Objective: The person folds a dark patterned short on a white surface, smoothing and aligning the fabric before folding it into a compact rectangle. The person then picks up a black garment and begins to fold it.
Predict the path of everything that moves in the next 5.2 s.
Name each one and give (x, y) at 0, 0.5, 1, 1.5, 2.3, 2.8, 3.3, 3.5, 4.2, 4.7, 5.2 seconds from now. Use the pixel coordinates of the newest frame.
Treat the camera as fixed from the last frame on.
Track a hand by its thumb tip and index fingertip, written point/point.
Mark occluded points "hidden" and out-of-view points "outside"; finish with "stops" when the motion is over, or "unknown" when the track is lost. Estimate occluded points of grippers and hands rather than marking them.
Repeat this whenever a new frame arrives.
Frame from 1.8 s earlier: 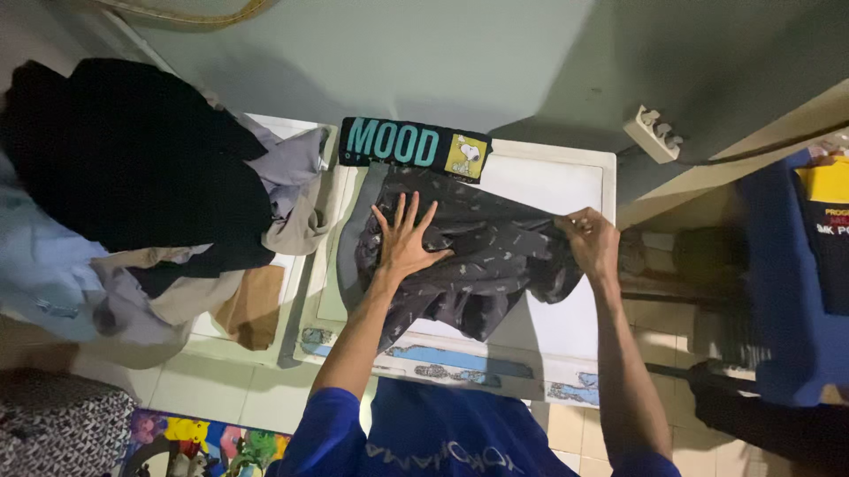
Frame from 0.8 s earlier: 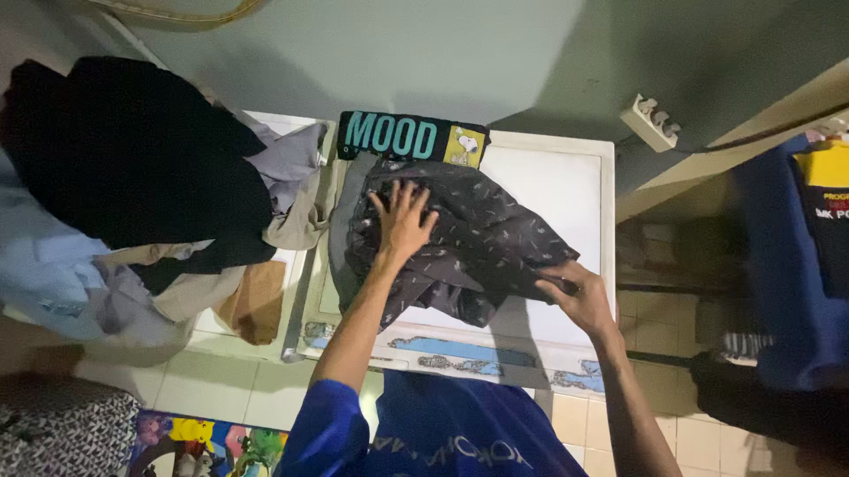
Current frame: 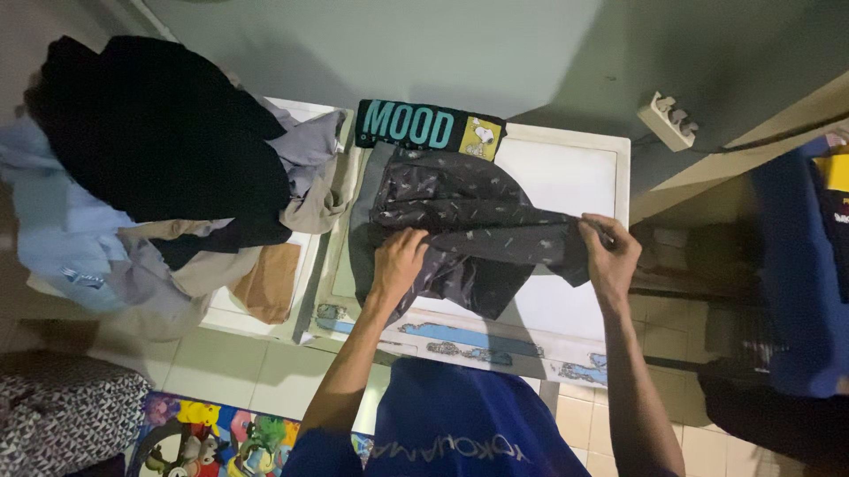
dark gray patterned shorts: (464, 238) (465, 236) (463, 234) (459, 232) (460, 233) (466, 233) (471, 197) (466, 231) (457, 272) (456, 271) (459, 255)
left hand: (427, 245)/(423, 233) (432, 241)/(429, 233) (420, 232)/(417, 214) (416, 217)/(413, 211) (426, 226)/(422, 211) (417, 214)/(411, 202) (410, 196)/(407, 186) (400, 261)/(401, 254) (392, 232)/(385, 217) (392, 202)/(381, 187) (376, 170)/(362, 159)
right hand: (585, 227)/(585, 219) (600, 214)/(600, 207) (578, 244)/(586, 226) (558, 239)/(560, 228) (559, 238)/(563, 234) (560, 228)/(564, 218) (596, 202)/(609, 202) (556, 281)/(561, 269) (525, 278)/(527, 270) (515, 240)/(519, 230) (541, 226)/(555, 224)

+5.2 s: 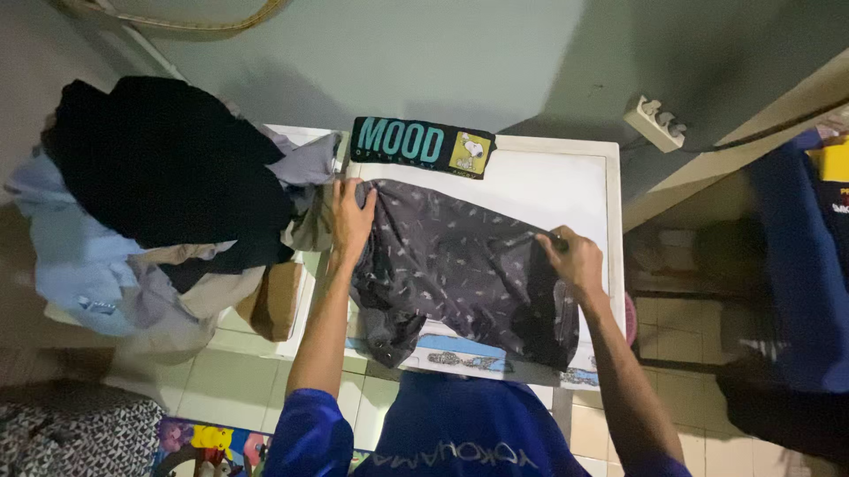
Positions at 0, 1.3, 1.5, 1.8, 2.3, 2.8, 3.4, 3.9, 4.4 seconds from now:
dark gray patterned shorts: (458, 269) (450, 228) (451, 223) (446, 222) (458, 222) (457, 229) (459, 235) (462, 241) (461, 247)
left hand: (373, 189)/(359, 179) (436, 288)/(464, 265) (439, 285)/(449, 271) (431, 251)/(433, 228) (445, 227)/(439, 210) (446, 218)/(430, 214) (444, 284)/(432, 242) (397, 294)/(412, 260) (408, 236)/(404, 227)
right hand: (538, 237)/(553, 234) (549, 212)/(552, 208) (539, 181)/(545, 174) (528, 197)/(532, 177) (515, 250)/(511, 252) (539, 275)/(542, 274) (528, 263)/(538, 236) (565, 235)/(567, 230) (550, 215)/(560, 201)

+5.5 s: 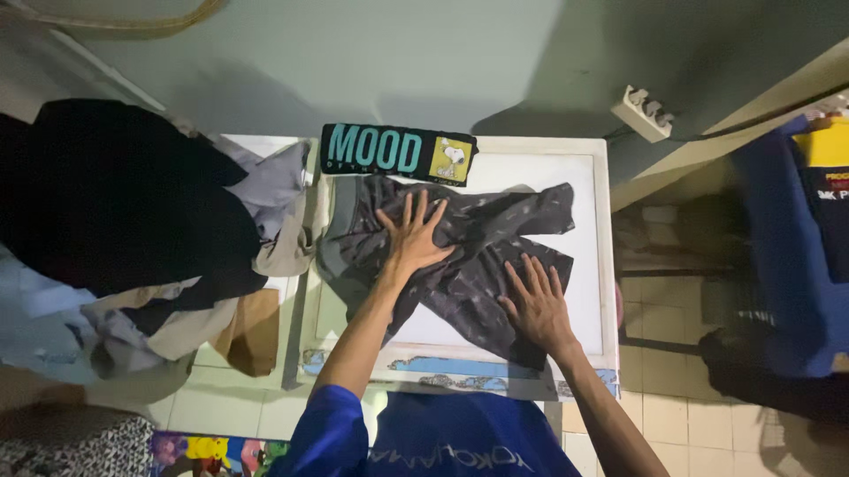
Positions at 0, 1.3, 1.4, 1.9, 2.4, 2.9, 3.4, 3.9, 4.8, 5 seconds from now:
left hand: (454, 251)/(444, 200) (403, 193)/(397, 192) (392, 190)/(387, 190) (456, 241)/(448, 218) (443, 251)/(442, 229) (438, 253)/(421, 210) (420, 221)/(413, 201) (423, 259)/(392, 215) (446, 279)/(438, 254) (449, 295)/(446, 285)
right hand: (500, 299)/(508, 262) (550, 191)/(553, 189) (568, 196)/(570, 195) (558, 225)/(574, 207) (573, 225)/(570, 216) (582, 215)/(571, 203) (522, 208)/(545, 169) (513, 294)/(533, 259) (516, 285)/(528, 252) (522, 282)/(529, 249)

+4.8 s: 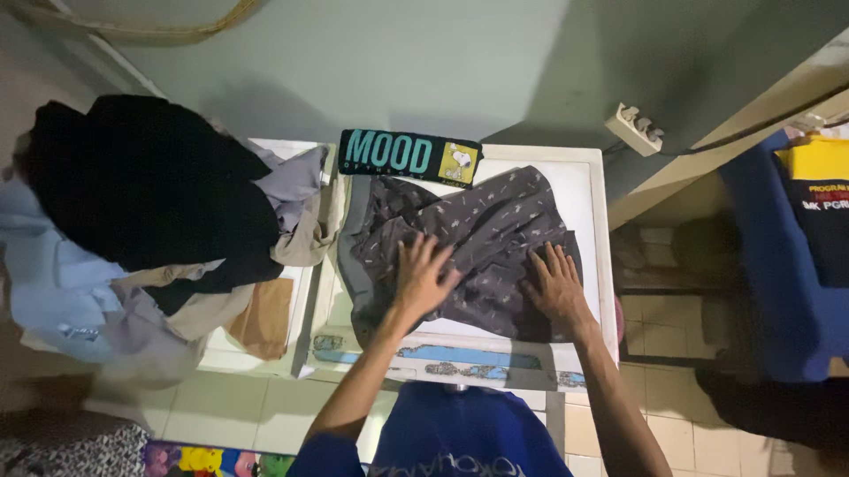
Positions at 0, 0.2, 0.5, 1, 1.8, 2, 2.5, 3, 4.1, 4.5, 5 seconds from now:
dark gray patterned shorts: (458, 258) (459, 258) (460, 258) (457, 260) (471, 261) (471, 264) (461, 275) (462, 279) (463, 269) (470, 265) (468, 264)
left hand: (456, 273)/(449, 250) (458, 288)/(455, 279) (457, 296)/(455, 294) (430, 248)/(432, 234) (399, 201)/(397, 198) (415, 196)/(410, 192) (412, 223)/(399, 212) (397, 242)/(388, 230) (367, 253)/(370, 234) (389, 254)/(384, 219) (406, 248)/(405, 211)
right hand: (523, 282)/(534, 250) (528, 278)/(535, 247) (527, 277)/(535, 247) (541, 227)/(558, 209) (600, 229)/(604, 236) (596, 258)/(603, 259) (561, 270)/(575, 267) (497, 226)/(501, 207) (399, 234)/(405, 214) (408, 223)/(418, 201) (475, 216)/(477, 197)

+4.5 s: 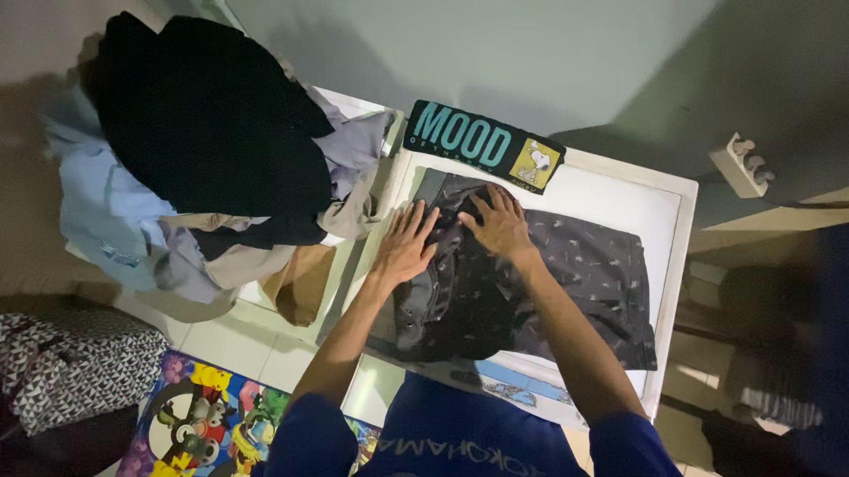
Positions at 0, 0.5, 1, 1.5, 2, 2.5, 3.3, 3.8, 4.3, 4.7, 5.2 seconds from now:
dark gray patterned shorts: (513, 278) (513, 277) (515, 273) (515, 264) (522, 270) (502, 273) (502, 271) (495, 273) (502, 276) (503, 264) (503, 265)
left hand: (432, 245)/(435, 208) (450, 242)/(458, 204) (448, 251)/(452, 193) (448, 239)/(441, 211) (446, 280)/(426, 248) (422, 291)/(414, 256) (385, 267)/(376, 262) (449, 269)/(445, 247) (517, 258)/(513, 210) (509, 236)/(498, 189) (538, 286)/(533, 278)
right hand: (459, 218)/(473, 195) (535, 230)/(541, 210) (582, 264)/(609, 242) (583, 257)/(608, 231) (431, 230)/(429, 205) (433, 212)/(444, 188) (409, 224)/(403, 203) (527, 233)/(525, 222) (628, 261)/(632, 256) (610, 247)/(648, 227) (622, 273)/(624, 282)

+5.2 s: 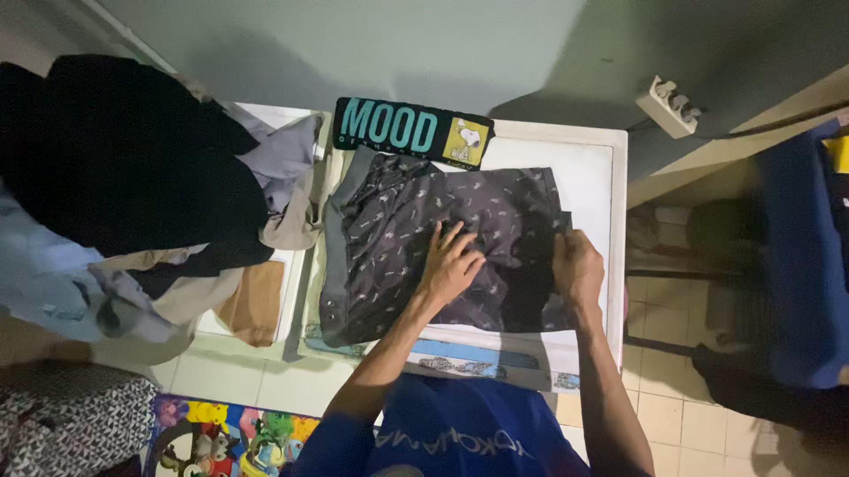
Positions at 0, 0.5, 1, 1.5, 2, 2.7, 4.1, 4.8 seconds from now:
dark gray patterned shorts: (447, 249) (445, 254) (445, 258) (445, 259) (450, 256) (450, 263) (454, 266) (459, 272)
left hand: (484, 263)/(479, 257) (480, 266)/(480, 236) (433, 286)/(429, 269) (419, 285)/(415, 274) (430, 289)/(422, 272) (433, 311)/(434, 306) (393, 225)/(390, 214) (382, 210)/(379, 201)
right hand: (559, 234)/(565, 243) (542, 258)/(554, 256) (586, 234)/(580, 236) (571, 233)/(580, 212) (565, 256)/(576, 251) (572, 312)/(577, 314) (541, 230)/(549, 209) (594, 251)/(592, 238)

